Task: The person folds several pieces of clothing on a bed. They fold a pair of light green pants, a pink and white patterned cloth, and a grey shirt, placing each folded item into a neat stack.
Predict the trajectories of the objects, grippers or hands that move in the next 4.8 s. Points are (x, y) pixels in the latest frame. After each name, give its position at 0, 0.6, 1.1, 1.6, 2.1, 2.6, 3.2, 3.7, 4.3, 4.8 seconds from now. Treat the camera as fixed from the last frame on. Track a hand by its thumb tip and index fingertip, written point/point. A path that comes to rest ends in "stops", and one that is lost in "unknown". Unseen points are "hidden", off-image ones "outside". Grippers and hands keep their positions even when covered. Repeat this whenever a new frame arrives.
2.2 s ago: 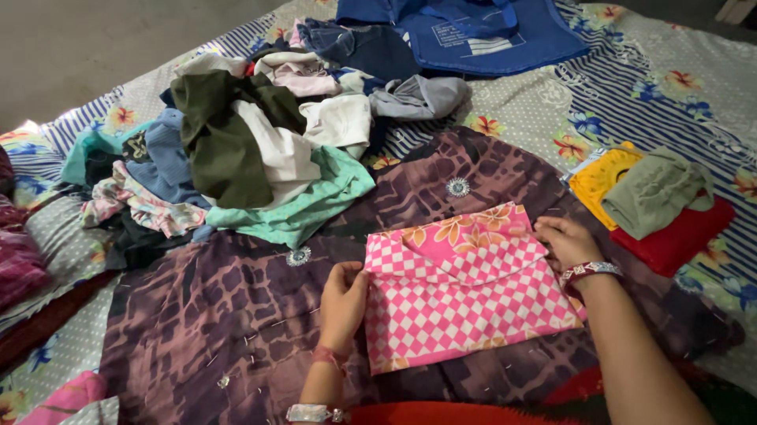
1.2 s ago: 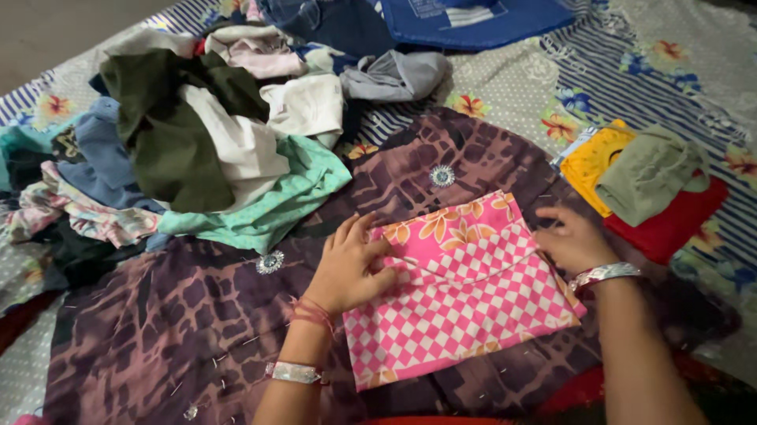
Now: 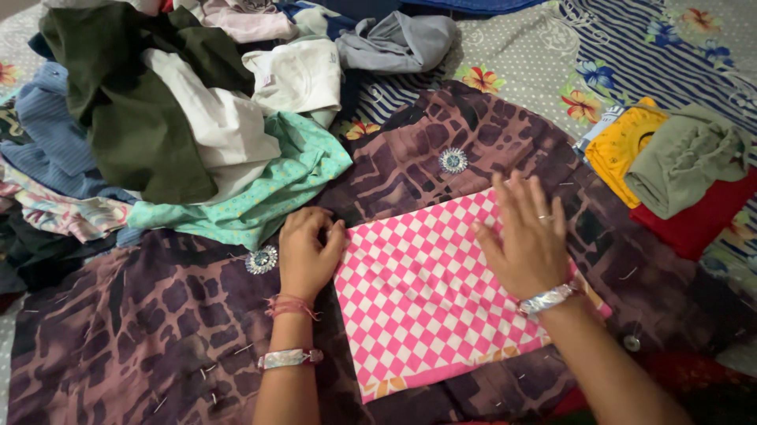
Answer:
pink and white checkered cloth: (455, 292) (443, 287) (447, 291) (445, 286) (443, 279) (440, 268) (466, 361) (576, 381) outside outside
left hand: (342, 225)/(331, 232) (319, 270)/(299, 258) (410, 403)/(378, 373) (386, 387)/(370, 370) (375, 380)/(345, 360) (369, 375)/(349, 358) (225, 367)/(240, 361) outside/(222, 412) outside outside
right hand: (489, 221)/(514, 176) (547, 279)/(548, 249) (567, 290)/(563, 277) (580, 272)/(567, 262) (568, 269)/(565, 267) (555, 278)/(563, 269) (664, 221)/(638, 193) outside outside unknown

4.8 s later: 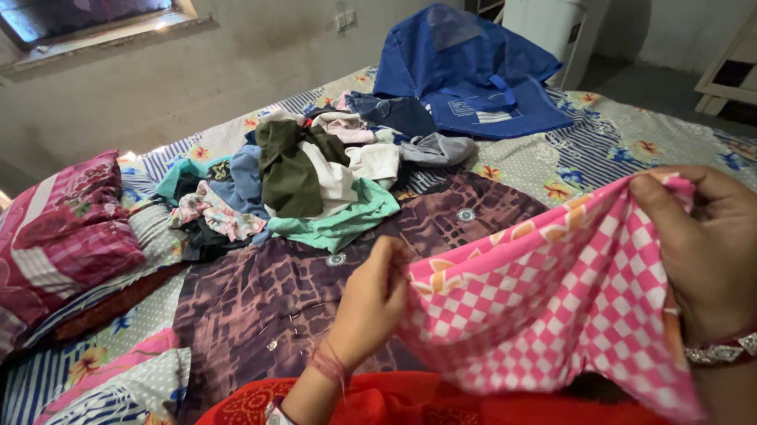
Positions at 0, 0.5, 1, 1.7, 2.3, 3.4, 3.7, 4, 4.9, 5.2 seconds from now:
pink and white checkered cloth: (562, 295) (545, 288) (550, 286) (436, 216) (420, 286) (412, 294) (421, 292) (422, 289) (429, 284) (454, 271)
left hand: (401, 280)/(406, 262) (431, 330)/(423, 311) (406, 344)/(403, 329) (344, 190)/(343, 189) (359, 347)/(359, 343) (363, 285)/(331, 263) (357, 303)/(325, 284) (367, 312)/(343, 304) (383, 297)/(363, 273) (446, 277)/(429, 249)
right hand: (641, 183)/(644, 179) (609, 199)/(610, 198) (632, 200)/(637, 197) (537, 170)/(534, 171) (518, 312)/(519, 308) (458, 271)/(474, 248) (432, 289)/(440, 262) (415, 316)/(420, 285) (412, 319)/(412, 289) (483, 266)/(464, 266)

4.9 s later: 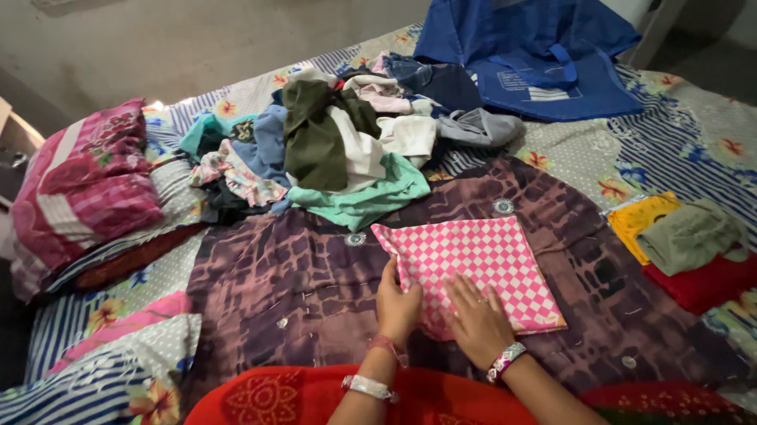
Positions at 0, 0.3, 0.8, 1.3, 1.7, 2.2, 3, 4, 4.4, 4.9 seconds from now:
pink and white checkered cloth: (471, 275) (500, 264) (493, 266) (500, 267) (512, 270) (511, 271) (518, 267) (509, 269) (521, 271) (500, 244)
left hand: (418, 282)/(399, 254) (491, 271)/(474, 237) (545, 274)/(531, 249) (561, 301)/(550, 260) (568, 315)/(569, 277) (521, 291)/(510, 258) (530, 294)/(515, 258) (536, 352)/(516, 294) (510, 255)/(514, 246) (475, 219)/(490, 207)
right hand: (447, 310)/(450, 277) (533, 261)/(511, 258) (524, 248)/(508, 252) (524, 239)/(525, 219) (535, 248)/(536, 228) (540, 232)/(543, 220) (445, 247)/(452, 223) (534, 290)/(545, 265) (524, 303)/(582, 245) (548, 267)/(519, 249)

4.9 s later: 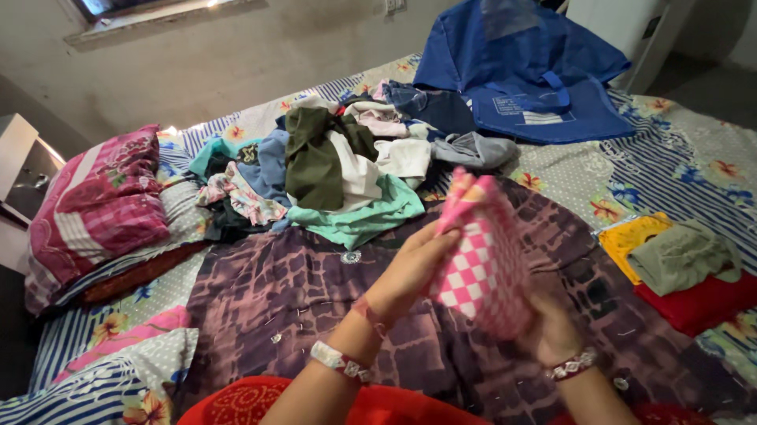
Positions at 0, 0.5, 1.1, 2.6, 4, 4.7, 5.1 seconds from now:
pink and white checkered cloth: (483, 260) (469, 308) (467, 313) (482, 305) stops
left hand: (455, 235)/(470, 224) (411, 292)/(413, 296) (412, 294)/(403, 299) (445, 306)/(431, 279) (454, 330)/(439, 277) (426, 315)/(440, 291) (436, 310)/(437, 294)
right hand: (530, 283)/(503, 265) (533, 277)/(562, 256) (448, 320)/(457, 283) (458, 288)/(449, 275) (436, 304)/(438, 296) (442, 323)/(443, 304) (466, 339)/(462, 306)

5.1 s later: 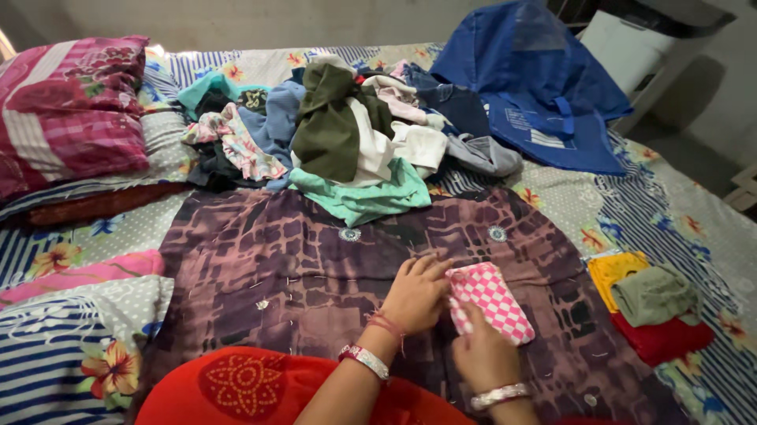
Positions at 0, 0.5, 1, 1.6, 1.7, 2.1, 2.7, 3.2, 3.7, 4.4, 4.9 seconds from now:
pink and white checkered cloth: (488, 305) (480, 342) (462, 252) (442, 293) (442, 294) (445, 294) (446, 292) (447, 291) (452, 295) (450, 304) (450, 308)
left hand: (445, 302)/(449, 287) (480, 281)/(469, 269) (440, 285)/(439, 280) (422, 328)/(418, 312) (420, 331)/(413, 318) (420, 330)/(411, 316) (421, 313)/(417, 299) (412, 331)/(416, 310) (422, 311)/(418, 303) (418, 310)/(410, 307) (420, 312)/(409, 306)
right hand: (465, 335)/(466, 302) (525, 293)/(517, 272) (508, 290)/(498, 279) (477, 343)/(481, 325) (475, 341)/(478, 329) (477, 329)/(476, 325) (480, 328)/(487, 318) (482, 340)/(478, 315) (497, 323)/(490, 319) (493, 321)/(485, 324) (486, 323)/(492, 331)

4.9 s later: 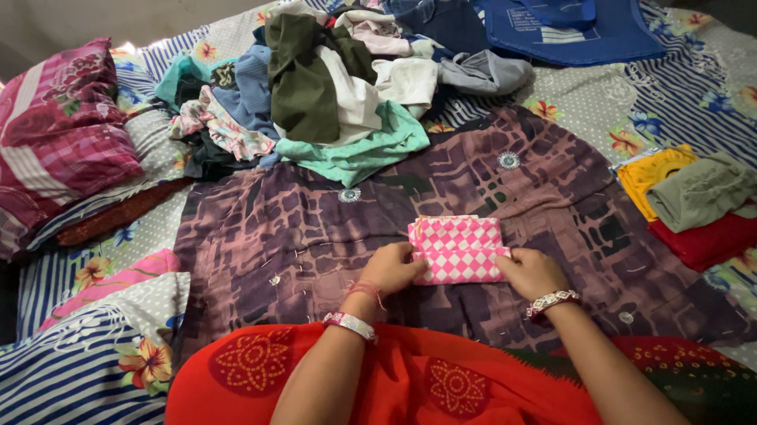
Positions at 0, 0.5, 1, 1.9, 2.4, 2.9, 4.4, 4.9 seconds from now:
pink and white checkered cloth: (458, 250) (457, 249) (458, 245) (456, 251) (464, 246) (456, 239) (659, 107) (672, 121)
left hand: (424, 260)/(415, 256) (428, 273)/(439, 255) (425, 269)/(427, 251) (417, 239)/(403, 236) (430, 262)/(435, 236) (421, 228)/(421, 230) (625, 121)/(639, 105) (639, 141)/(650, 130)
right hand: (498, 259)/(508, 265) (499, 260)/(493, 248) (496, 274)/(490, 251) (496, 245)/(506, 235) (487, 258)/(490, 232) (488, 250)/(487, 245) (673, 158)/(683, 153) (674, 163)/(676, 160)

